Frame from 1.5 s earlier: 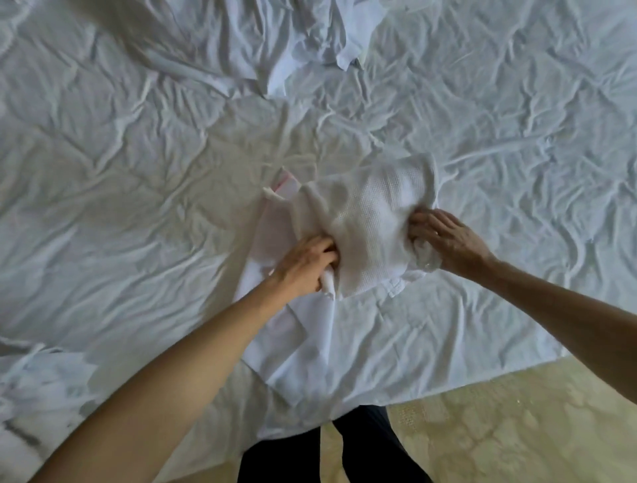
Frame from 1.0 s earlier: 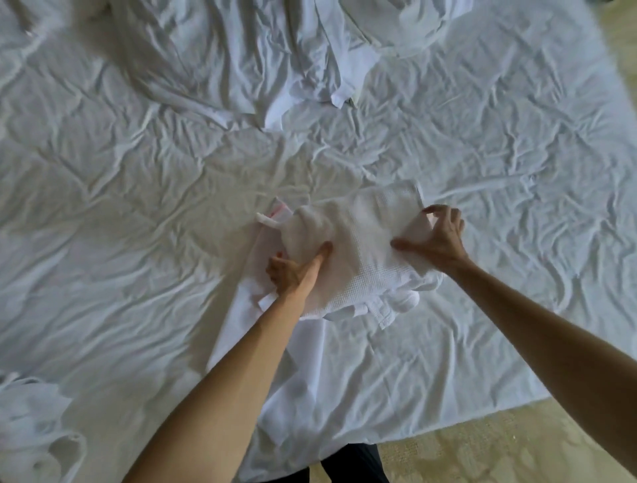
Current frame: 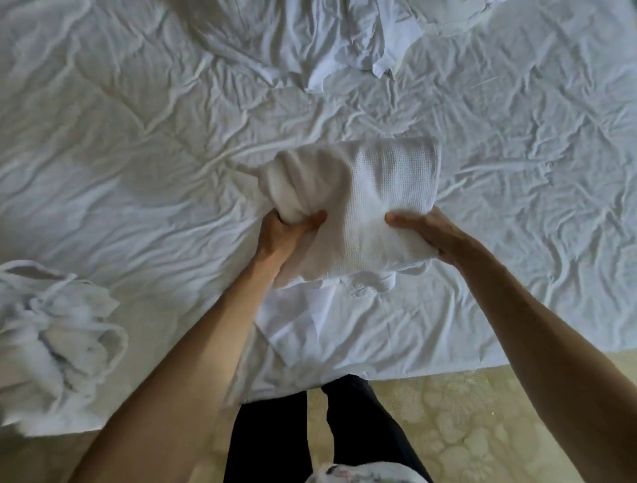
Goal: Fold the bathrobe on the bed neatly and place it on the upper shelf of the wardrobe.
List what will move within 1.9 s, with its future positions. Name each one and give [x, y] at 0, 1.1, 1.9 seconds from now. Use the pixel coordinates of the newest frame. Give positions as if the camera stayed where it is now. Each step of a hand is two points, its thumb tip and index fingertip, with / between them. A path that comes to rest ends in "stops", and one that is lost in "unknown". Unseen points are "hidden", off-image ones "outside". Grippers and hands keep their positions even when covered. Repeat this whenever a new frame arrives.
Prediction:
white folded bathrobe: [353, 211] outside [35, 351]
left hand: [326, 213]/[310, 211] outside [38, 375]/[52, 409]
right hand: [385, 222]/[384, 208] outside [20, 328]/[50, 298]

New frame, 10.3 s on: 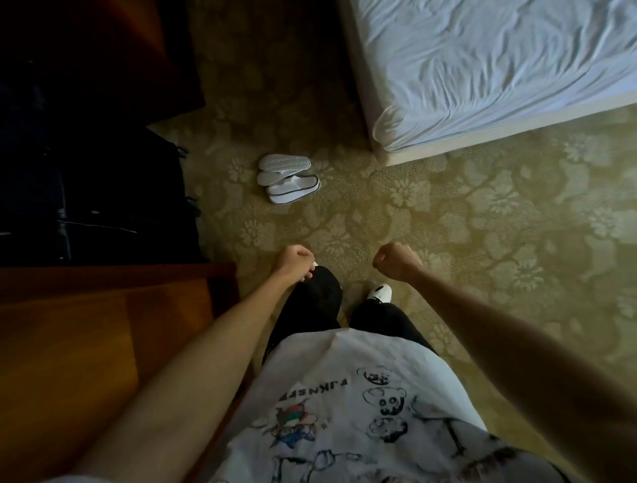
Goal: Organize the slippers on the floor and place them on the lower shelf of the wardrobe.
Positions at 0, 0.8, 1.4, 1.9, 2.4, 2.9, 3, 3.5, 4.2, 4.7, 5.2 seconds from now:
plain white slipper: [279, 175] [279, 175] [282, 175] [279, 164] [304, 177] [328, 174] [329, 174] stops
plain white slipper: [285, 162] [285, 162] [281, 166] [284, 154] [312, 151] [339, 154] stops
gray-trimmed white slipper: [295, 195] [295, 195] [295, 195] [295, 195] [295, 195] [295, 195] [295, 195] [295, 195] [288, 195] [319, 182] [332, 178]
gray-trimmed white slipper: [294, 185] [294, 185] [294, 185] [294, 185] [294, 185] [294, 185] [294, 185] [294, 185] [292, 183] [326, 157] [338, 156]
left hand: [308, 259]/[313, 261] [294, 201]/[295, 206] [265, 190]/[262, 175] [257, 158]/[255, 161] [286, 157]/[285, 159] [313, 155]/[312, 154] [314, 155]/[313, 155] [275, 174]/[272, 176] [267, 191]/[267, 190] [292, 166]/[294, 166] [309, 162]/[308, 162]
right hand: [381, 262]/[379, 266] [308, 177]/[309, 177] [295, 178]/[286, 157] [294, 163]/[292, 157] [318, 160]/[319, 155] [342, 161]/[344, 155] [344, 164]/[346, 156] [306, 175]/[305, 167] [288, 179]/[293, 178] [324, 150]/[328, 150] [337, 148]/[339, 146]

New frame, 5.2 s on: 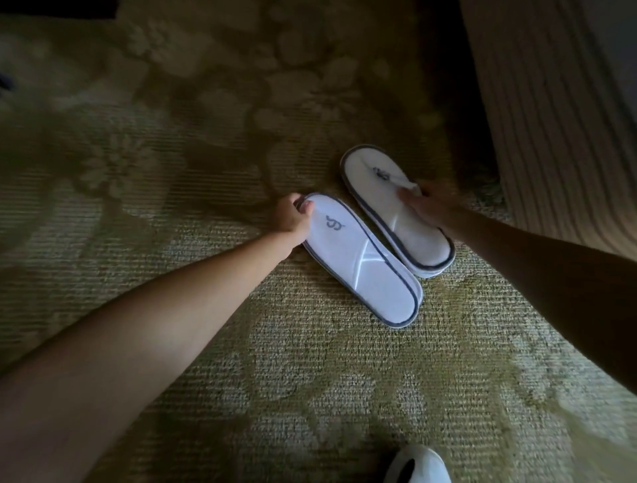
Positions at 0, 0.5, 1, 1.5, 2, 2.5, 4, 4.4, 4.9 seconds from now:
plain white slipper: [400, 269] [395, 280] [376, 276] [369, 243] hidden hidden hidden hidden hidden
plain white slipper: [426, 273] [422, 283] [411, 303] [404, 282] hidden hidden hidden outside outside
gray-trimmed white slipper: [358, 261] [350, 262] [348, 257] [338, 231] hidden hidden hidden outside outside
gray-trimmed white slipper: [397, 207] [390, 218] [395, 229] [390, 199] hidden hidden hidden outside outside
left hand: [310, 200]/[306, 201] [339, 234]/[314, 257] [338, 230]/[316, 240] [327, 204]/[307, 213] unknown
right hand: [398, 188]/[399, 186] [385, 207]/[396, 213] [382, 230]/[396, 229] [378, 199]/[395, 203] unknown

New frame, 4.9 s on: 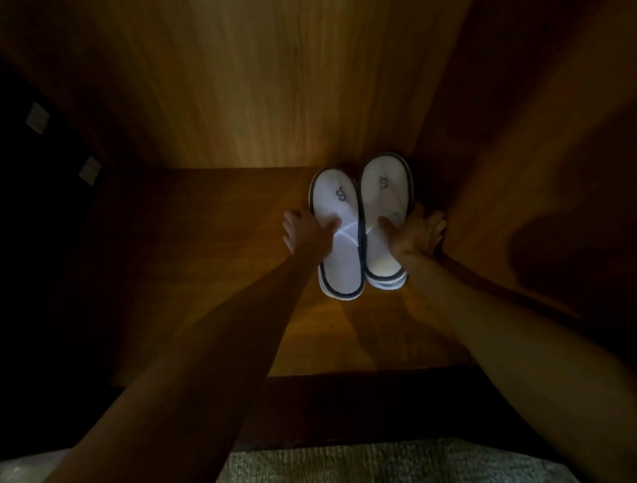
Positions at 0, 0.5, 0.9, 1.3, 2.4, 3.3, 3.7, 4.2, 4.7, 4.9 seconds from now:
gray-trimmed white slipper: [337, 234] [266, 211] [224, 242] [227, 246] [117, 234] stops
gray-trimmed white slipper: [386, 216] [326, 198] [278, 230] [273, 238] stops
left hand: [338, 217]/[306, 213] [255, 192]/[242, 191] [214, 226]/[194, 228] [213, 242]/[193, 224] unknown
right hand: [381, 218]/[417, 207] [328, 189]/[347, 192] [277, 216]/[306, 215] [283, 225]/[308, 221] unknown

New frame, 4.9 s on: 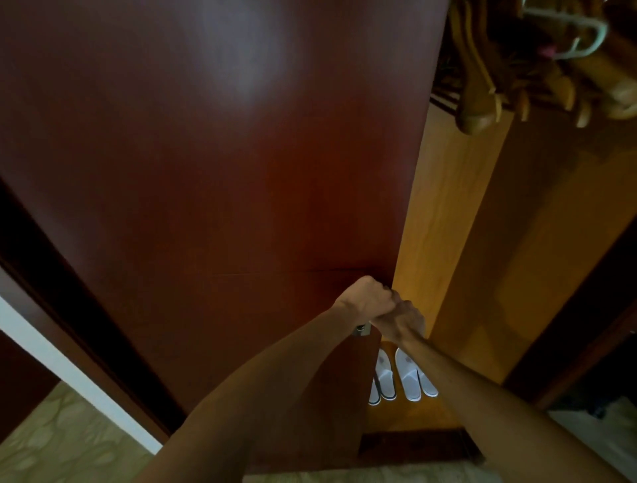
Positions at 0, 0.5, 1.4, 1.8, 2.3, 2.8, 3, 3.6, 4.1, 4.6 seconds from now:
front red-brown sliding wardrobe door: [264, 249] [303, 255] [266, 271] [271, 271] [280, 274] [314, 276] [334, 274] [387, 277] [425, 271] [442, 268]
rear red-brown sliding wardrobe door: hidden [103, 260] [103, 260] [115, 266] [123, 264] [167, 263] [186, 261] [246, 257] [277, 253] [299, 255]
left hand: [379, 298]/[393, 289] [426, 299]/[443, 286] [117, 332]/[108, 323] [122, 307]/[110, 321] [130, 304]/[116, 321] [171, 303]/[156, 314] [192, 302]/[175, 312] [248, 298]/[231, 305] [279, 295]/[259, 307] [294, 295]/[276, 307]
right hand: [373, 305]/[387, 304] [414, 306]/[430, 302] [156, 338]/[174, 345] [142, 305]/[160, 324] [159, 304]/[172, 327] [195, 303]/[205, 332] [213, 301]/[224, 331] [265, 300]/[280, 330] [299, 299]/[318, 328] [327, 298]/[344, 327]

